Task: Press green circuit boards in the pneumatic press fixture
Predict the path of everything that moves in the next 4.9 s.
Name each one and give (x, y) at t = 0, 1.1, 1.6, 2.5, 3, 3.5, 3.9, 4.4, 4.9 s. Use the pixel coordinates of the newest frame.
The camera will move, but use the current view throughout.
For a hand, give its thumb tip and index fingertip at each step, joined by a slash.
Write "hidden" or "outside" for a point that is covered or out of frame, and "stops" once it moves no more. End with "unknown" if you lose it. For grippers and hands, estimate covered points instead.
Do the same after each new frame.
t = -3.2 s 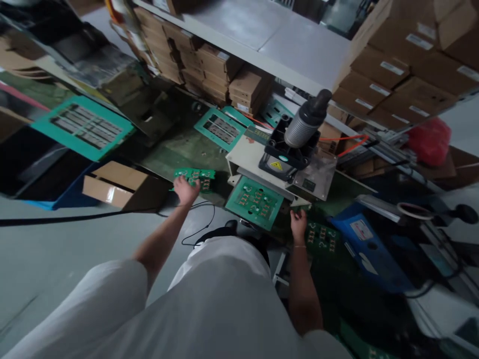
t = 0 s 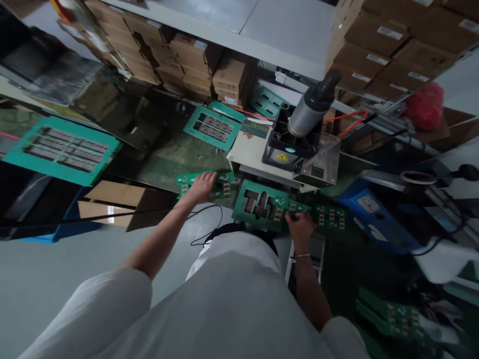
green fixture tray: (259, 205) (260, 204) (262, 203) (271, 183) (271, 183) (271, 183) (271, 183) (265, 191) (260, 204)
green circuit board: (218, 186) (198, 181) stops
green circuit board: (291, 209) (260, 203) (260, 203) (267, 184) hidden hidden hidden (264, 190) (262, 203)
green circuit board: (330, 216) (330, 216) (330, 216) (331, 210) (332, 213) (322, 215) (314, 216) (309, 218) (308, 217)
left hand: (214, 198)/(218, 174) (244, 211)/(250, 190) (243, 209)/(248, 189) (250, 198)/(243, 182) (242, 201)/(238, 187) (248, 195)/(247, 185) (251, 194)/(250, 187) (258, 201)/(263, 187) (254, 213)/(266, 191)
right hand: (288, 212)/(292, 216) (270, 217)/(279, 199) (296, 189)/(298, 189) (331, 215)/(335, 217) (331, 215)/(334, 218) unknown

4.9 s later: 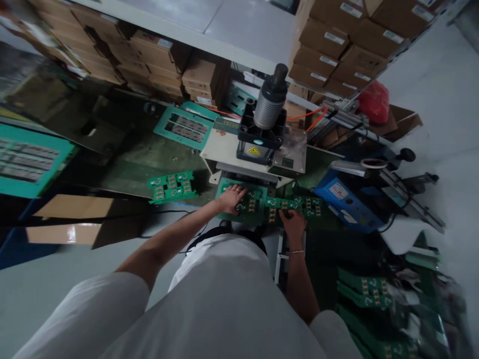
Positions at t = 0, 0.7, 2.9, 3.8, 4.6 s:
green circuit board: (242, 201) (174, 184) (164, 183) stops
green circuit board: (284, 208) (239, 200) hidden hidden (242, 199)
left hand: (233, 211)/(244, 188) (180, 191)/(175, 173) (209, 194)/(208, 178) (224, 195)/(219, 177) (237, 207)/(245, 191)
right hand: (281, 210)/(285, 213) (237, 200)/(245, 201) (300, 198)/(295, 198) (305, 203)/(309, 205) (296, 210)/(299, 213)

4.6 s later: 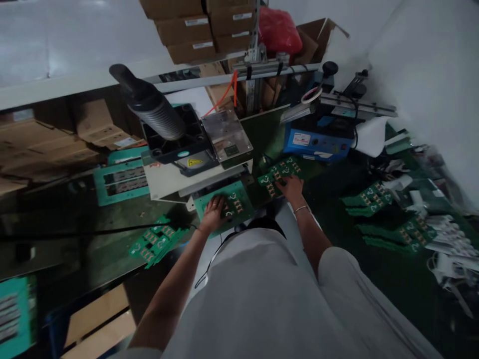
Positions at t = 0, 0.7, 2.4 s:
green circuit board: (226, 206) (165, 235) (155, 243)
green circuit board: (275, 179) (247, 201) (224, 208)
left hand: (227, 215)/(224, 197) (176, 244)/(163, 222) (214, 226)/(206, 207)
right hand: (277, 182)/(282, 183) (246, 202)/(254, 201) (247, 171)/(249, 170)

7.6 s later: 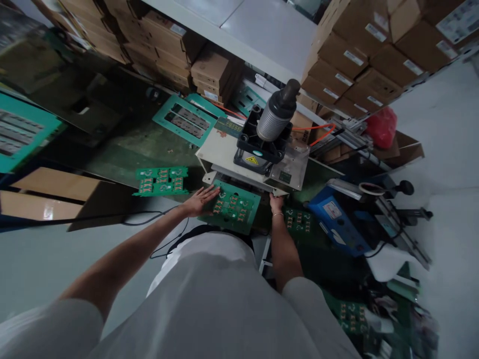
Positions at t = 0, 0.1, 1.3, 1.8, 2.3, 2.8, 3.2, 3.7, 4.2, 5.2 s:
green fixture tray: (231, 207) (231, 207) (241, 185) (242, 185) (239, 187) (231, 207) (231, 207) (231, 207) (230, 208) (234, 205)
green circuit board: (232, 206) (232, 206) hidden hidden (239, 185) (234, 207) (202, 188) (167, 178) (158, 179) (158, 179)
green circuit board: (298, 220) (298, 220) hidden (286, 220) (281, 221) (277, 224) (267, 219) (230, 206) stops
left hand: (212, 211)/(219, 191) (212, 211)/(219, 191) (218, 202)/(221, 188) (224, 196)/(228, 183) (230, 197)/(235, 186) (226, 219)/(242, 201) (196, 202)/(205, 178) (176, 190)/(176, 170) (213, 213)/(222, 194) (210, 207)/(213, 186)

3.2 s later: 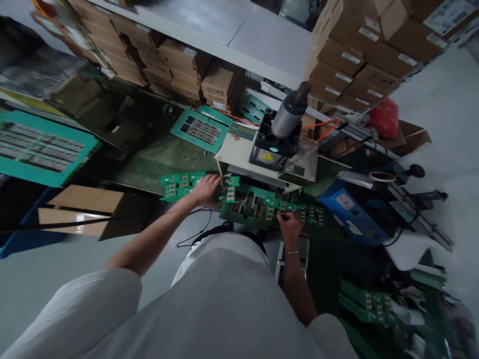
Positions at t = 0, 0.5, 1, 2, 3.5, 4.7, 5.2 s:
green circuit board: (219, 188) (187, 182) (179, 184) stops
green circuit board: (284, 211) (247, 203) (248, 204) (248, 201) hidden (243, 199) (230, 197)
left hand: (216, 202)/(222, 178) (196, 192)/(195, 174) (231, 211)/(238, 192) (228, 205)/(229, 187) (227, 188)/(238, 181) (244, 215)/(250, 198) (227, 208)/(233, 184)
right hand: (279, 213)/(282, 216) (247, 204)/(253, 205) (254, 216)/(264, 199) (289, 192)/(291, 190) unknown

